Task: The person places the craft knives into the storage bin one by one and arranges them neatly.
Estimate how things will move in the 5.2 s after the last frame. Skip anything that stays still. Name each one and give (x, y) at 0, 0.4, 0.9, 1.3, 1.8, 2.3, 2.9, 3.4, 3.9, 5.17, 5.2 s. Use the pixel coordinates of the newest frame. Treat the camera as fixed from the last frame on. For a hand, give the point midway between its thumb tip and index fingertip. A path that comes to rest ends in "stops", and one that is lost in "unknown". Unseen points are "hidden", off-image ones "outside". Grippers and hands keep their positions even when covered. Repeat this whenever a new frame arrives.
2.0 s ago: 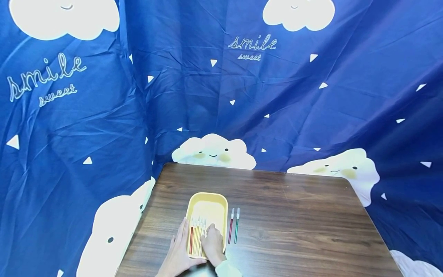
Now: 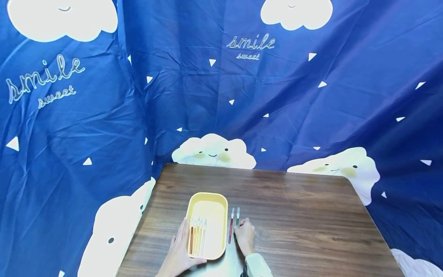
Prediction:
green craft knife: (237, 223) (237, 224) (238, 224) (238, 224) (239, 224) (237, 220) (224, 219) (215, 225) (206, 234) stops
right hand: (242, 225) (242, 228) (241, 229) (241, 230) (243, 230) (242, 226) (229, 224) (219, 229) (212, 235) (214, 238) (214, 238)

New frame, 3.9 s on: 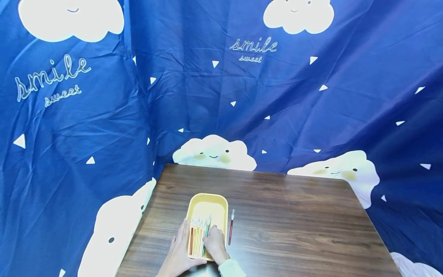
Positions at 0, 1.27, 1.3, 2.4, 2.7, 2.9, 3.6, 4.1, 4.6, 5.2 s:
right hand: (212, 236) (214, 239) (214, 239) (219, 229) (226, 224) (229, 222) (240, 224) (238, 228) stops

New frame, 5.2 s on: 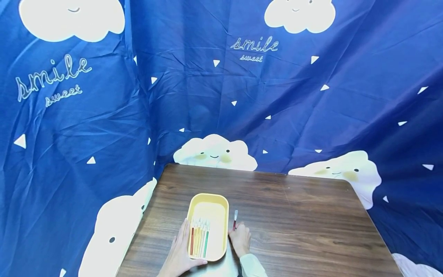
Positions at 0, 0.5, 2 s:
red craft knife: (234, 227) (235, 224) (210, 233)
right hand: (238, 229) (239, 227) (218, 234)

